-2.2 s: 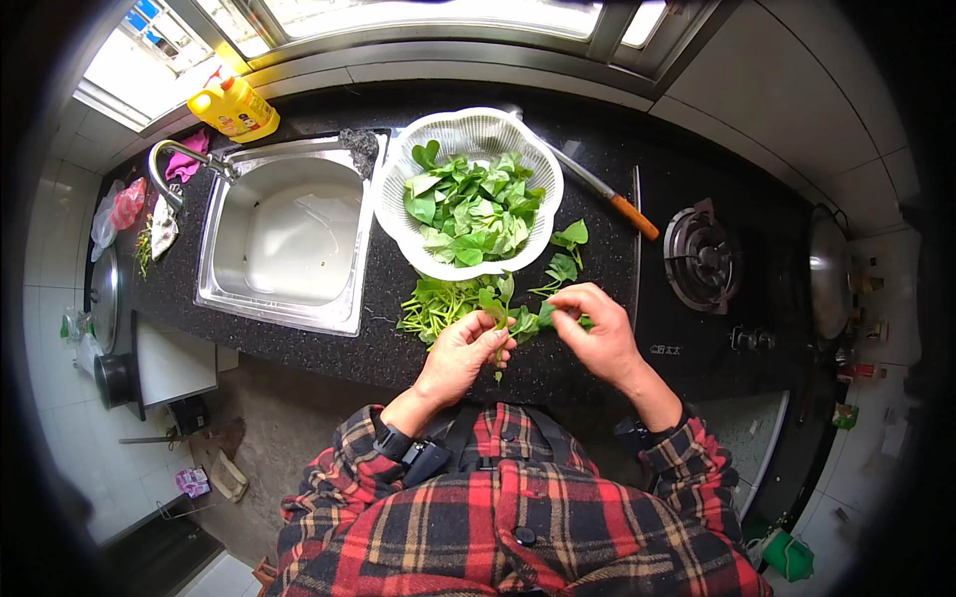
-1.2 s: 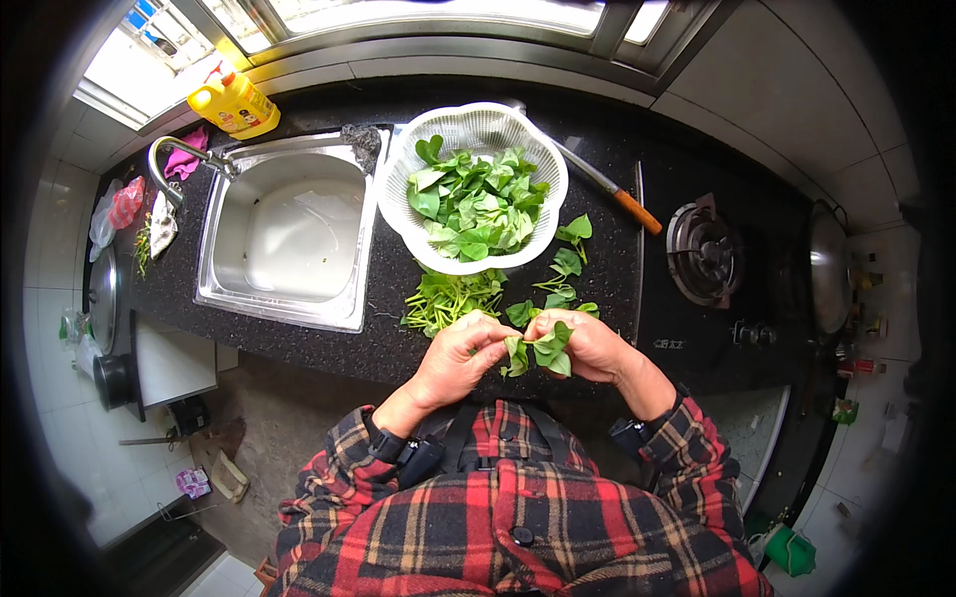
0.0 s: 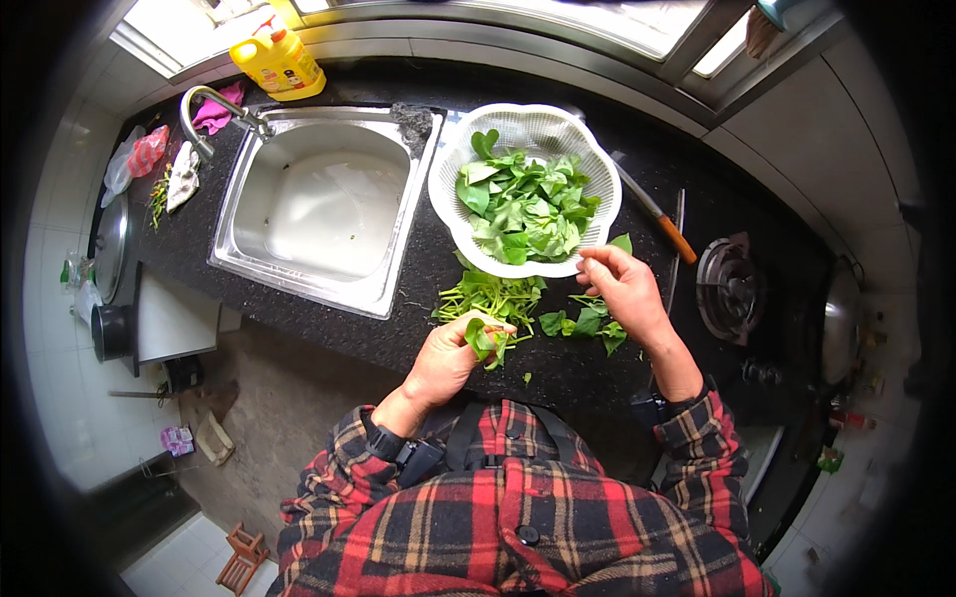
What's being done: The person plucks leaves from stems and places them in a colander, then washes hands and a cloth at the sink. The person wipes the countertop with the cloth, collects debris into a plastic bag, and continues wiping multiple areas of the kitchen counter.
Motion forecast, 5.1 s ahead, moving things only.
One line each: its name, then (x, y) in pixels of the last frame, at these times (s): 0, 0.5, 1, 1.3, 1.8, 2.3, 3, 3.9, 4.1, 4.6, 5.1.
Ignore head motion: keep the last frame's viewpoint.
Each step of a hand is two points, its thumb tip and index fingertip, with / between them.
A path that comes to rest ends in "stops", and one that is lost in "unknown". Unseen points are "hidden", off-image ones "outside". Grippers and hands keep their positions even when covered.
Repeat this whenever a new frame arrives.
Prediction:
leafy green sprig: (485, 340) (513, 337) hidden hidden hidden hidden hidden hidden hidden hidden hidden
leafy green sprig: (592, 309) (598, 290) (556, 328) (557, 333) (554, 361) (543, 364) (535, 333) hidden hidden hidden hidden
leafy green sprig: (620, 246) (620, 246) (620, 246) (620, 246) (620, 246) (620, 246) (620, 246) (614, 251) (613, 252) (556, 310) (555, 312)
left hand: (498, 338)/(507, 332) (510, 330)/(513, 305) (534, 332)/(537, 325) (535, 338)/(537, 329) (536, 349)/(540, 341) (530, 354)/(533, 344) (503, 347)/(506, 336) (523, 341)/(528, 330) (531, 346)/(536, 335) (546, 338)/(547, 336) (529, 331)/(535, 336)
right hand: (587, 265)/(579, 253) (588, 317)/(590, 300) (571, 353)/(562, 342) (578, 336)/(571, 316) (581, 318)/(579, 319) (556, 349)/(554, 346) (558, 319)/(551, 325) (612, 279)/(624, 280) (609, 279)/(620, 279) (557, 344)/(555, 346) (565, 347)/(569, 340)

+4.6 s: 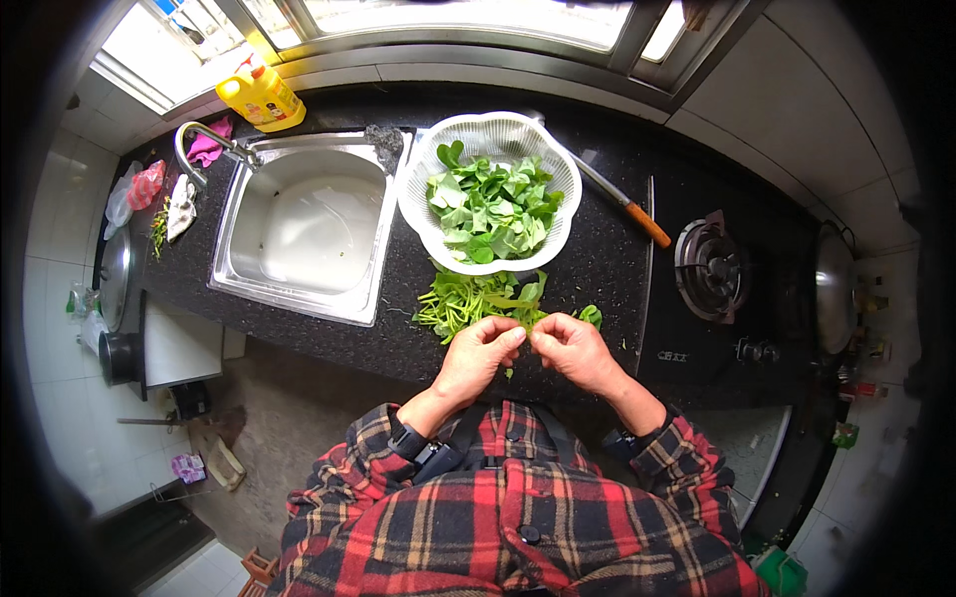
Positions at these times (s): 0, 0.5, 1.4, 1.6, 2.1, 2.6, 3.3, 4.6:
leafy green sprig: (527, 303) (518, 302) (466, 347) (479, 364) (510, 381) hidden hidden hidden
leafy green sprig: (590, 316) (590, 316) (590, 316) (590, 316) (590, 316) (573, 320) (540, 349) (520, 337)
left hand: (520, 331)/(522, 330) (498, 323)/(507, 329) (450, 356)/(454, 370) (467, 352)/(468, 365) (497, 375)/(497, 384) (502, 348)/(503, 327) (523, 361)/(527, 354) (496, 344)/(502, 337)
right hand: (531, 335)/(530, 338) (533, 335)/(535, 326) (526, 360)/(521, 343) (490, 391)/(477, 354) (537, 367)/(535, 364) (580, 327)/(584, 316) (569, 354)/(564, 323) (569, 341)/(568, 312)

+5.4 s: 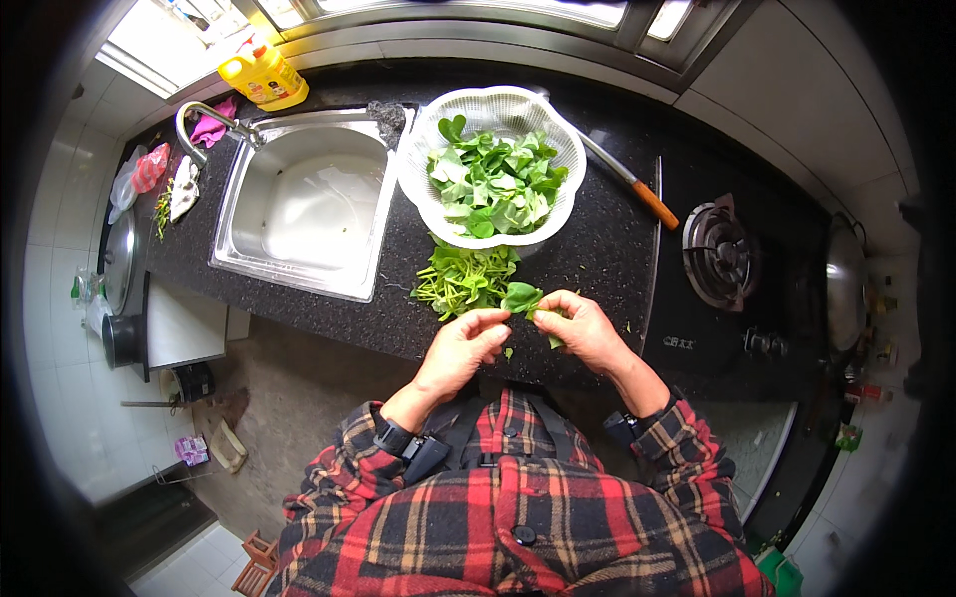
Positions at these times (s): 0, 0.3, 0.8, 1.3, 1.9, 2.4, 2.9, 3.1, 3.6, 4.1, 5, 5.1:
leafy green sprig: (523, 300) (515, 316) (511, 335) (507, 328) (532, 366) (517, 357) (415, 317) (400, 310) (415, 285) hidden hidden hidden
bunch of green stems: (465, 279) (465, 279) (465, 279) (465, 279) (465, 279) (465, 279) (465, 279) (465, 279) (465, 279) (477, 292) (447, 280) (441, 280)
left hand: (504, 330)/(508, 316) (509, 327)/(513, 320) (512, 333)/(518, 325) (511, 337)/(517, 326) (529, 355)/(528, 357) (512, 339)/(513, 341) (405, 302)/(409, 305) (387, 297)/(392, 300) (406, 279)/(413, 272) (461, 332)/(475, 255) (456, 292)/(450, 267) (448, 290)/(443, 268)
right hand: (535, 315)/(535, 312) (526, 331)/(522, 334) (532, 344)/(530, 335) (533, 365)/(531, 350) (544, 355)/(541, 347) (521, 346)/(522, 338) (485, 216)/(500, 161) (514, 209)/(503, 179) (502, 192)/(508, 161) (512, 295)/(518, 267) (454, 304)/(454, 278) (446, 315)/(442, 284)

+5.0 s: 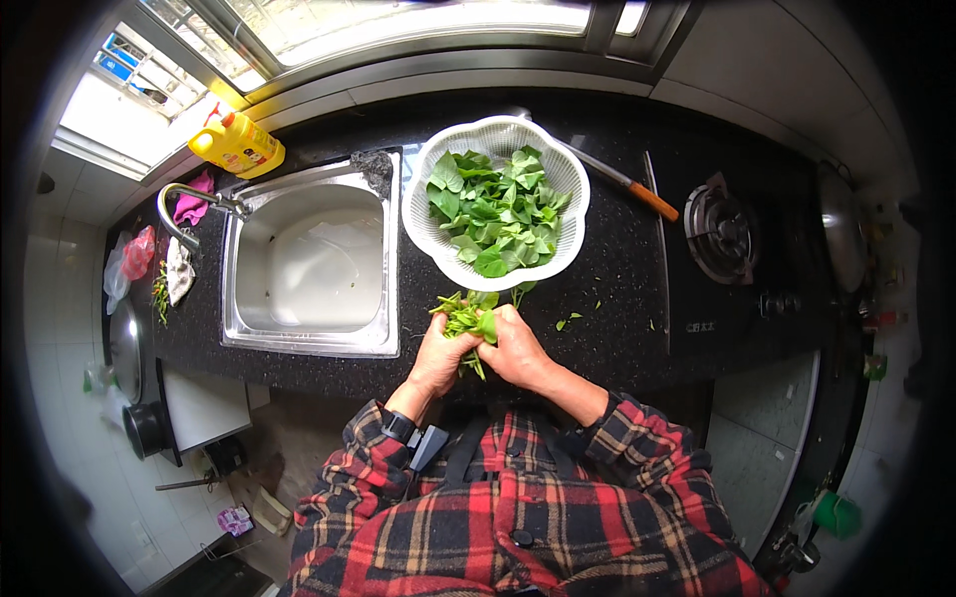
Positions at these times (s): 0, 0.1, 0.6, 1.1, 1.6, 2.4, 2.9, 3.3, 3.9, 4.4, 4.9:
bunch of green stems: (469, 319) (464, 321) (438, 327) (418, 341) (412, 346) (437, 357) (394, 383) (339, 400) (310, 386) (263, 353) (218, 337)
left hand: (482, 330)/(469, 306) (473, 329)/(462, 308) (442, 336)/(431, 309) (420, 348)/(409, 321) (415, 355)/(406, 326) (442, 365)/(430, 338) (398, 391)/(387, 365) (343, 405)/(337, 379) (313, 393)/(309, 365) (277, 355)/(274, 335) (209, 332)/(218, 323)
right hand: (481, 341)/(475, 316) (477, 354)/(466, 325) (512, 310)/(517, 281) (476, 364)/(470, 357) (558, 316)/(557, 307) (544, 369)/(541, 365) (485, 341)/(485, 328) (461, 334)/(455, 324) (316, 365)/(311, 363) (257, 380)/(257, 333) (224, 351)/(221, 318)

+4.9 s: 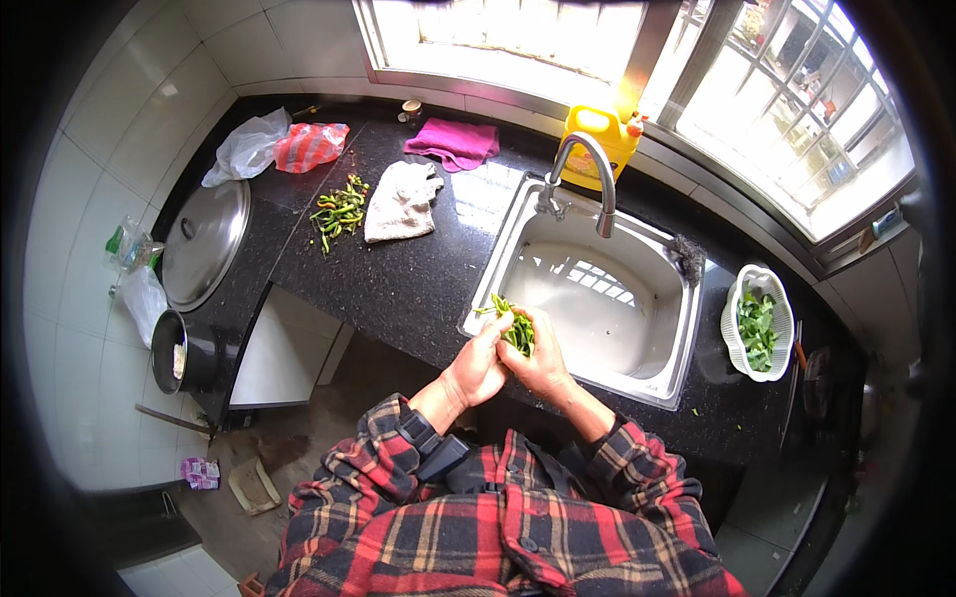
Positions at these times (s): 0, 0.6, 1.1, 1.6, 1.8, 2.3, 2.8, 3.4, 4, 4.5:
bunch of green stems: (514, 328) (488, 279) (489, 231) (593, 92) (617, 52) (573, 11) (557, 33) hidden hidden hidden
small green stem piece: hidden hidden hidden (476, 229) (476, 229) (476, 229) (476, 229) (476, 229) (477, 231) (526, 103)
left hand: (507, 317)/(524, 313) (462, 269)/(497, 263) (413, 218)/(451, 224) (406, 247)/(411, 245) (407, 254)/(406, 263) (409, 265)/(405, 276) (401, 226)/(398, 235) (407, 260)/(404, 272) (402, 260)/(402, 260) (410, 273)/(412, 269)
right hand: (500, 345)/(518, 308) (483, 292)/(491, 269) (498, 218)/(493, 207) (602, 83)/(595, 80) (626, 38)/(617, 45) (569, 7)/(574, 5) (554, 19)/(577, 12) (501, 67)/(504, 74) (482, 241)/(489, 236) (533, 103)/(533, 107)

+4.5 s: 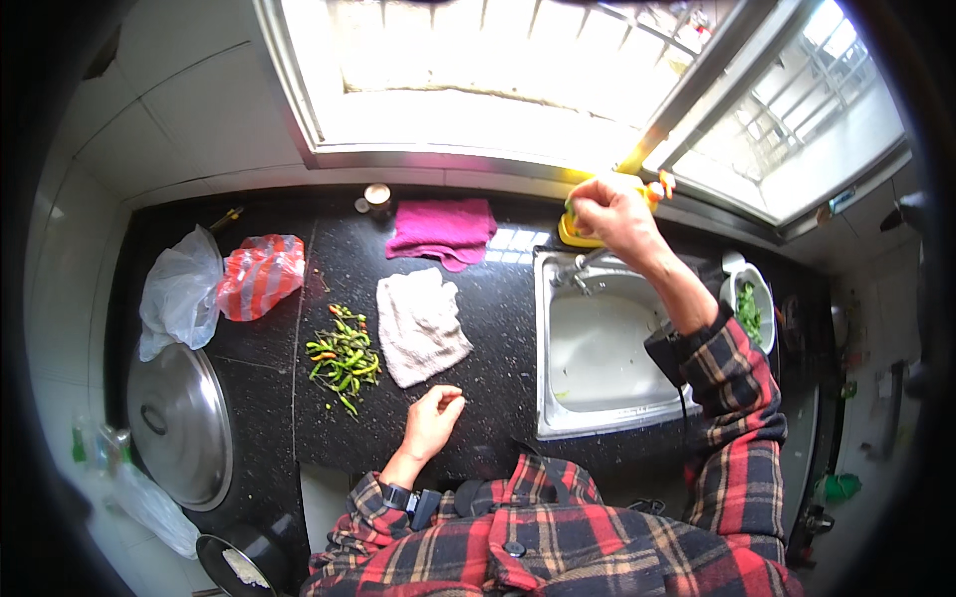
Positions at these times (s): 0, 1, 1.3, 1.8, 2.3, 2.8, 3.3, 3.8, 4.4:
white plastic rice paddle: hidden hidden hidden hidden (588, 343) (583, 364) (588, 363) (568, 367) (563, 357)
left hand: (461, 402)/(458, 393) (564, 408)/(559, 402) (593, 434)/(587, 428) (594, 450)/(591, 443) (579, 391)/(572, 383) (588, 371)/(588, 369) (591, 378)/(586, 373) (572, 384)/(562, 360) (567, 371)/(556, 360)
right hand: (576, 204)/(570, 203) (578, 339)/(572, 333) (580, 337)/(573, 331) (581, 338)/(575, 333) (596, 369)/(599, 372) (603, 362)/(602, 349) (591, 325)/(584, 329) (581, 365)/(572, 361) (582, 320)/(571, 302)

